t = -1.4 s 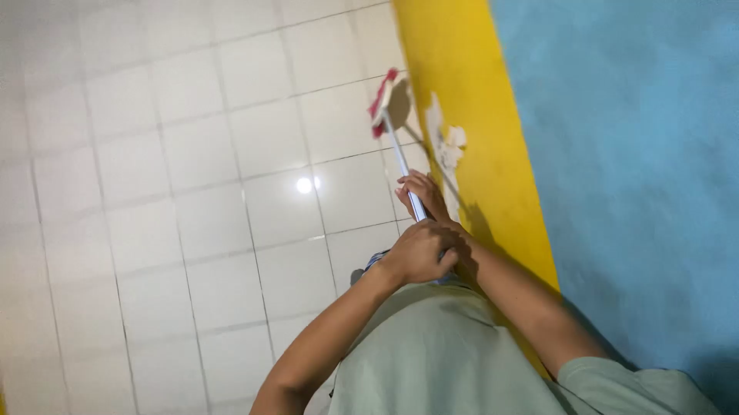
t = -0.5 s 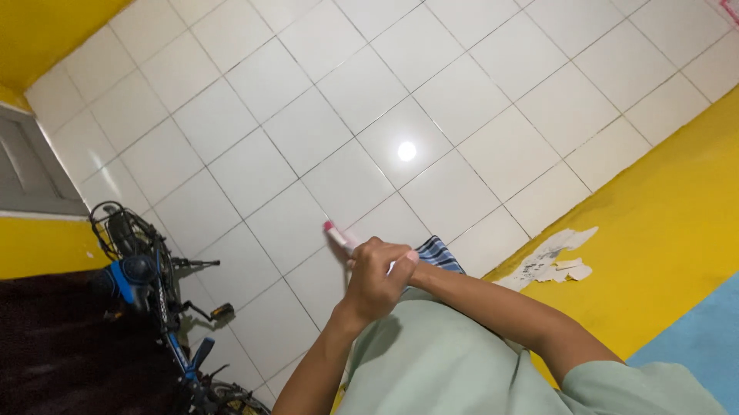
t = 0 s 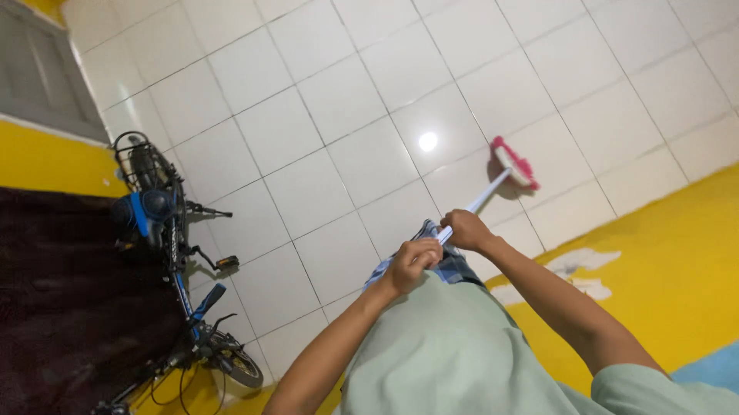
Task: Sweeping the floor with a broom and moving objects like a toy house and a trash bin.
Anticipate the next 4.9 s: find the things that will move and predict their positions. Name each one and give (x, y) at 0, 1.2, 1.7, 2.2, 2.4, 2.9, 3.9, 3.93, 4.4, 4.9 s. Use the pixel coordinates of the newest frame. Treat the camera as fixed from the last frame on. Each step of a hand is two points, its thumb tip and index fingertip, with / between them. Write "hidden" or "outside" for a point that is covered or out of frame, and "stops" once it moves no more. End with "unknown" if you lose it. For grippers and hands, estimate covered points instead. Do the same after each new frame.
broom with pink bristles and pale blue handle: (497, 184) (418, 155) (475, 127) (359, 189) (339, 204) (351, 190) (409, 151) (412, 146) (433, 95) (292, 190)
left hand: (431, 257)/(429, 265) (443, 201)/(439, 210) (406, 192)/(409, 209) (373, 210)/(372, 232) (400, 198)/(392, 213) (406, 197)/(401, 207) (456, 179)/(450, 191) (459, 177)/(452, 189) (387, 162)/(400, 175) (230, 308)/(257, 297)
right hand: (441, 236)/(444, 231) (414, 215)/(412, 208) (412, 188)/(414, 189) (359, 245)/(354, 240) (361, 236)/(362, 232) (366, 228)/(369, 224) (419, 203)/(423, 201) (422, 201)/(425, 198) (407, 171)/(409, 167) (316, 256)/(310, 260)

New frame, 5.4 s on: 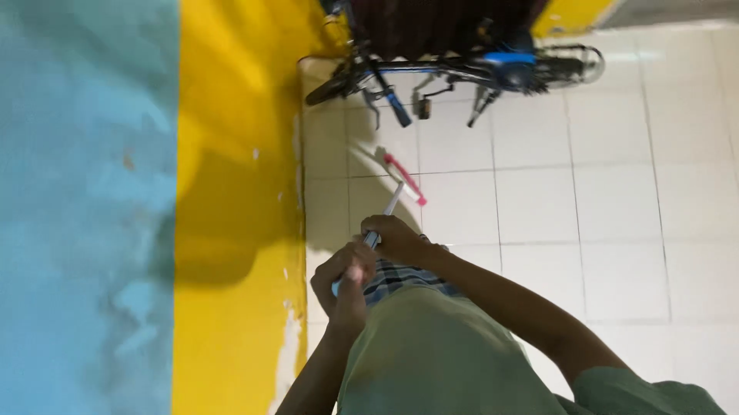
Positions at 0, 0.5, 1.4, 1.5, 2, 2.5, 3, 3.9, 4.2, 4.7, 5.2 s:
broom with pink bristles and pale blue handle: (396, 196) (402, 214) outside outside outside (457, 352) outside outside outside outside outside
left hand: (352, 268)/(362, 280) (431, 281)/(433, 291) outside outside outside outside outside outside outside outside outside
right hand: (366, 248)/(368, 240) (399, 264)/(403, 257) outside outside outside (461, 392)/(456, 378) outside outside outside outside outside

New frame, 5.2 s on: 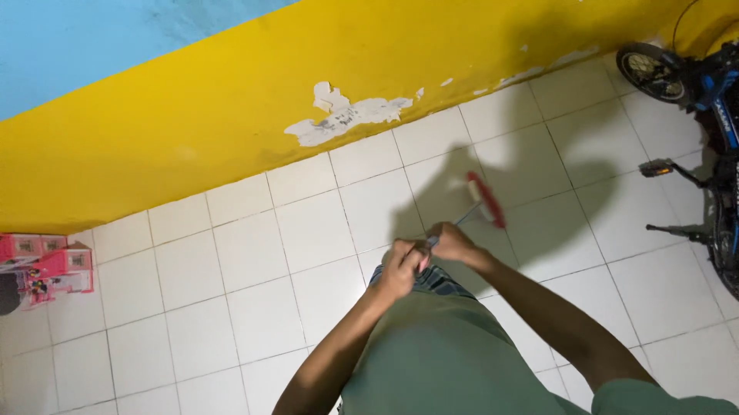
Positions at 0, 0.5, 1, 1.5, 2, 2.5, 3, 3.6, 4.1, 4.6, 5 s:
broom with pink bristles and pale blue handle: (471, 211) (339, 253) (319, 193) (228, 217) (76, 286) (148, 157) (75, 245) (69, 179) outside outside outside
left hand: (422, 249)/(417, 264) (408, 257)/(406, 262) (291, 276)/(319, 279) (204, 257)/(216, 271) (136, 235)/(148, 243) (68, 205)/(105, 209) (127, 190)/(137, 194) outside/(13, 222) outside outside outside
right hand: (428, 246)/(435, 243) (360, 277)/(364, 273) (340, 252)/(347, 243) (265, 271)/(271, 264) (142, 291)/(136, 280) (180, 219)/(186, 212) (142, 247)/(126, 237) (116, 226)/(121, 217) (66, 288)/(65, 280) (14, 321)/(5, 313) (50, 276)/(58, 266)

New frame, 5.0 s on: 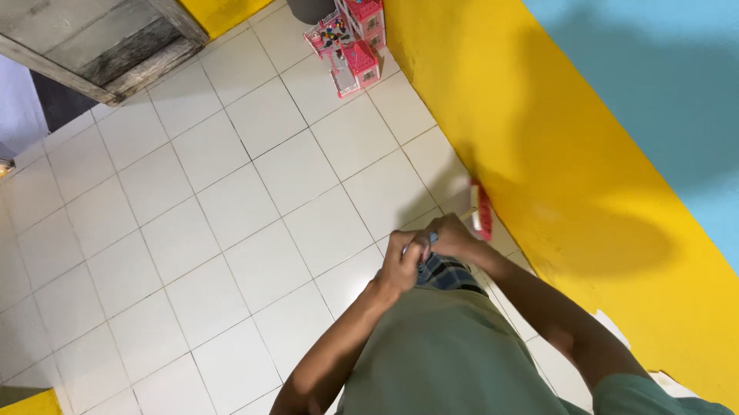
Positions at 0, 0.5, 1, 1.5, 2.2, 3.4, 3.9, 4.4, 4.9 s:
broom with pink bristles and pale blue handle: (471, 212) (328, 168) (368, 46) (260, 30) (255, 22) outside outside outside outside
left hand: (421, 240)/(418, 257) (398, 227)/(402, 225) (319, 67)/(319, 83) (260, 20)/(264, 32) (176, 7)/(170, 26) outside outside outside outside
right hand: (420, 243)/(432, 243) (342, 212)/(351, 205) (349, 117)/(358, 108) (281, 97)/(281, 91) (251, 83)/(255, 81) outside outside outside outside

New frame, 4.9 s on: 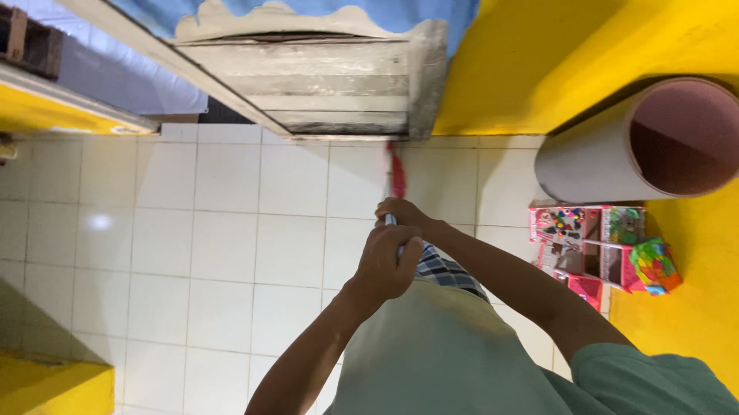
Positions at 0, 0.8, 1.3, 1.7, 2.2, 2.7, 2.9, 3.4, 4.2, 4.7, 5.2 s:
broom with pink bristles and pale blue handle: (393, 184) (437, 194) (359, 200) (384, 279) (452, 344) (343, 364) outside outside outside outside outside
left hand: (415, 241)/(420, 237) (344, 222)/(346, 247) (367, 261)/(372, 270) outside outside outside outside outside outside outside outside
right hand: (384, 231)/(388, 225) (392, 232)/(385, 224) (340, 238)/(346, 233) (368, 312)/(378, 319) (400, 345)/(412, 334) (354, 368)/(365, 372) outside outside outside outside outside

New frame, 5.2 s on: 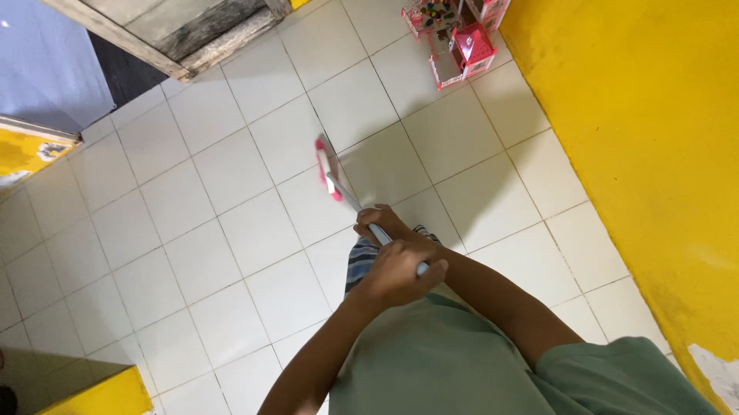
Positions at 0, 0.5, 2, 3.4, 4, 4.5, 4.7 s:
broom with pink bristles and pale blue handle: (344, 194) (514, 255) outside outside outside outside outside
left hand: (438, 266)/(431, 269) (430, 303)/(436, 319) outside outside outside outside outside
right hand: (355, 226)/(364, 221) (456, 276)/(462, 275) outside outside outside outside outside

